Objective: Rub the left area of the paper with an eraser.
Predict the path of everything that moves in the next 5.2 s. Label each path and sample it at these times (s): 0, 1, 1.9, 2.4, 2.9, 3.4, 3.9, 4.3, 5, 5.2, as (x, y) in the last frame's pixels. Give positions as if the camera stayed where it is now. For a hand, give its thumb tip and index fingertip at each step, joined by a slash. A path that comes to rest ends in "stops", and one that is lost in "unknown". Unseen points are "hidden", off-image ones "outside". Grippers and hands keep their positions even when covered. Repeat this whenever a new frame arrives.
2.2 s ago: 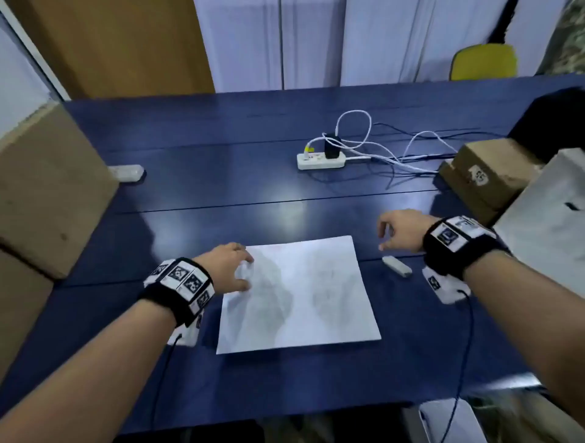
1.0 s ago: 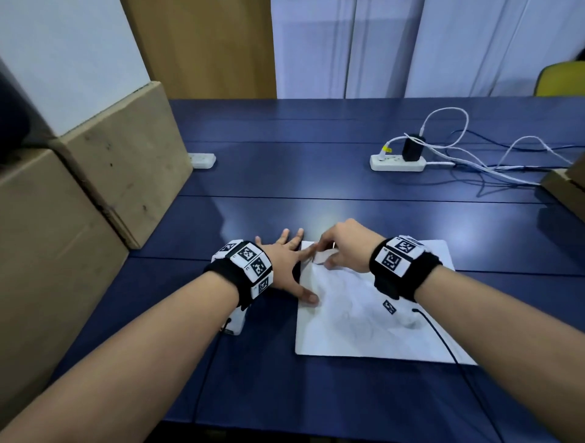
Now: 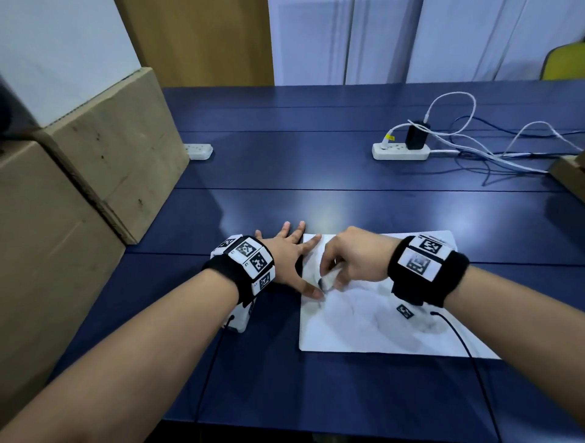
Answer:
white eraser: (330, 278) (330, 250) (333, 246) (335, 250) (332, 269) (336, 282) (334, 271) (338, 280) (338, 265) (338, 263)
right hand: (338, 288)/(323, 274) (335, 260)/(328, 246) (333, 249)/(331, 242) (332, 251)/(334, 245) (333, 268)/(332, 265) (338, 281)/(338, 276) (334, 270)/(333, 265) (337, 280)/(339, 273) (339, 267)/(342, 261) (339, 266)/(341, 258)

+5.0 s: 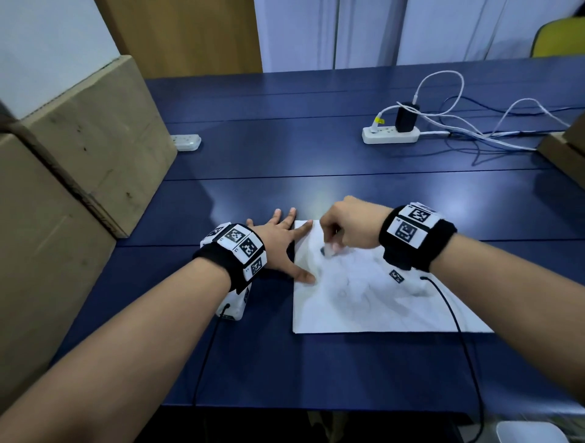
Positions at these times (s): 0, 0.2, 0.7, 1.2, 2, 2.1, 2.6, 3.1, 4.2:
white eraser: (329, 248) (329, 246) (328, 227) (330, 223) (329, 226) (331, 220) (333, 237) (337, 252) (334, 244)
right hand: (330, 251)/(333, 245) (330, 250)/(332, 242) (325, 233)/(329, 226) (329, 228)/(331, 223) (327, 231)/(333, 227) (329, 224)/(333, 223) (335, 239)/(338, 236) (338, 255)/(340, 251) (333, 249)/(337, 243)

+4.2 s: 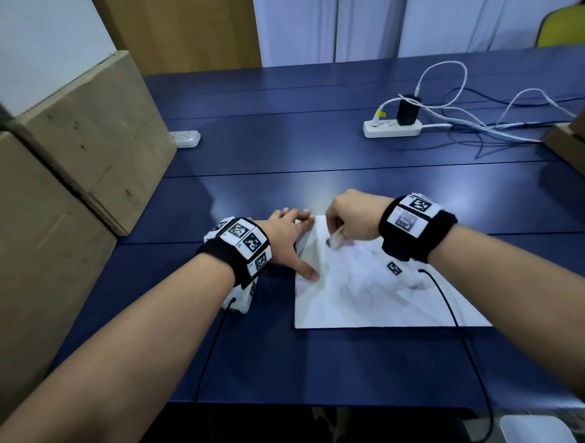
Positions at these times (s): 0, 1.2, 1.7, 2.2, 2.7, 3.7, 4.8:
white eraser: (335, 239) (346, 257) (341, 240) (340, 232) (340, 226) (345, 239) (347, 237)
right hand: (334, 245)/(338, 239) (349, 261)/(349, 257) (343, 243)/(346, 236) (338, 238)/(344, 233) (338, 230)/(346, 225) (345, 243)/(347, 238) (347, 242)/(351, 234)

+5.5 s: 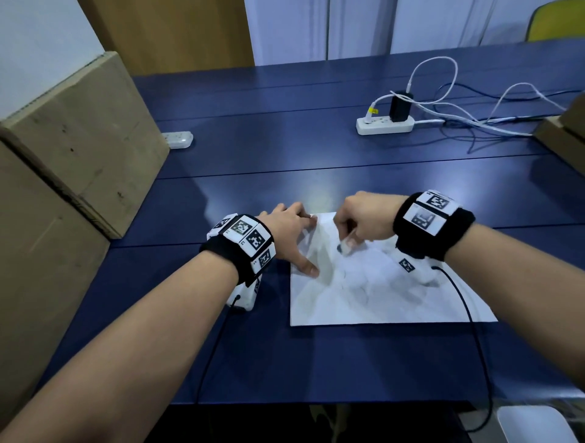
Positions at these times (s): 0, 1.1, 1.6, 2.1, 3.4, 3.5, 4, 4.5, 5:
white eraser: (346, 245) (342, 220) (346, 217) (350, 227) (352, 231) (353, 253) (355, 246) (347, 229) (351, 219)
right hand: (348, 248)/(350, 242) (340, 226)/(346, 220) (342, 221)/(350, 216) (347, 233)/(351, 228) (351, 236)/(355, 232) (355, 255)/(354, 251) (354, 248)/(357, 242) (344, 234)/(351, 229) (346, 223)/(357, 220)

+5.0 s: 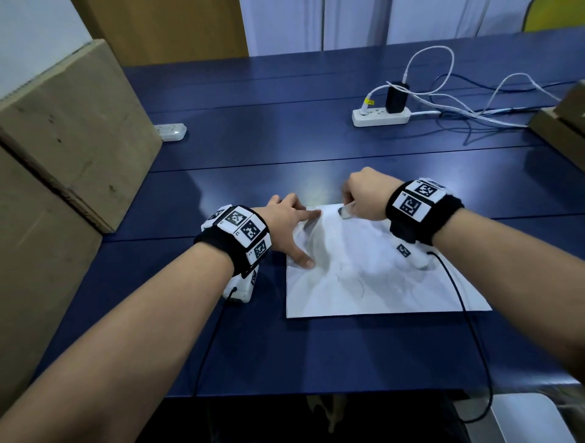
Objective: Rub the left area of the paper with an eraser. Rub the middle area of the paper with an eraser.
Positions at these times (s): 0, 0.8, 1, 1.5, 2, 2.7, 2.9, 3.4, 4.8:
white eraser: (346, 211) (347, 210) (351, 240) (350, 241) (349, 224) (335, 245) (335, 215) (346, 246) (322, 293)
left hand: (313, 268)/(317, 211) (313, 267)/(317, 211) (313, 267)/(316, 211) (314, 267)/(316, 211) (313, 267)/(308, 206) (313, 266)/(305, 198) (314, 267)/(304, 200) (313, 268)/(307, 210) (309, 316)/(316, 228)
right hand: (342, 215)/(353, 211) (342, 214)/(351, 210) (350, 243)/(356, 238) (351, 243)/(352, 239) (348, 228)/(354, 224) (335, 247)/(338, 245) (331, 219)/(338, 215) (337, 249)/(333, 248) (325, 291)/(322, 287)

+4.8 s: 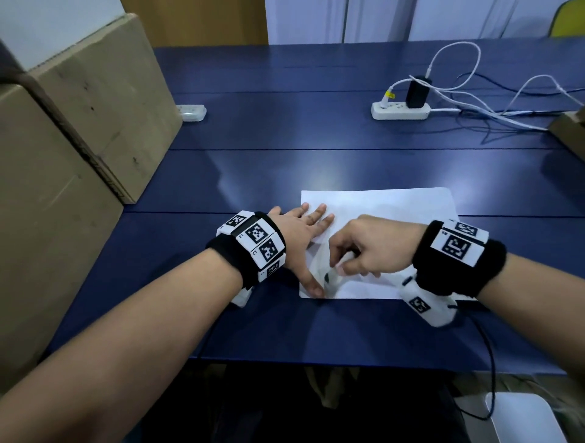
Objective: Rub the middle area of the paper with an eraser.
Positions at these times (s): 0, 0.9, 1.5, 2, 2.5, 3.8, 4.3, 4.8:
white eraser: (335, 272) (327, 255) (330, 240) (334, 269) (334, 274) (342, 271) (342, 269) (340, 242)
left hand: (321, 294)/(332, 212) (315, 296)/(316, 205) (314, 297)/(316, 205) (313, 297)/(316, 205) (314, 296)/(316, 205) (313, 297)/(316, 205) (313, 297)/(316, 205) (329, 287)/(326, 209)
right hand: (339, 270)/(336, 267) (330, 252)/(328, 250) (334, 238)/(331, 237) (338, 262)/(330, 260) (336, 272)/(329, 268) (345, 267)/(337, 265) (344, 264)/(337, 261) (342, 239)/(339, 236)

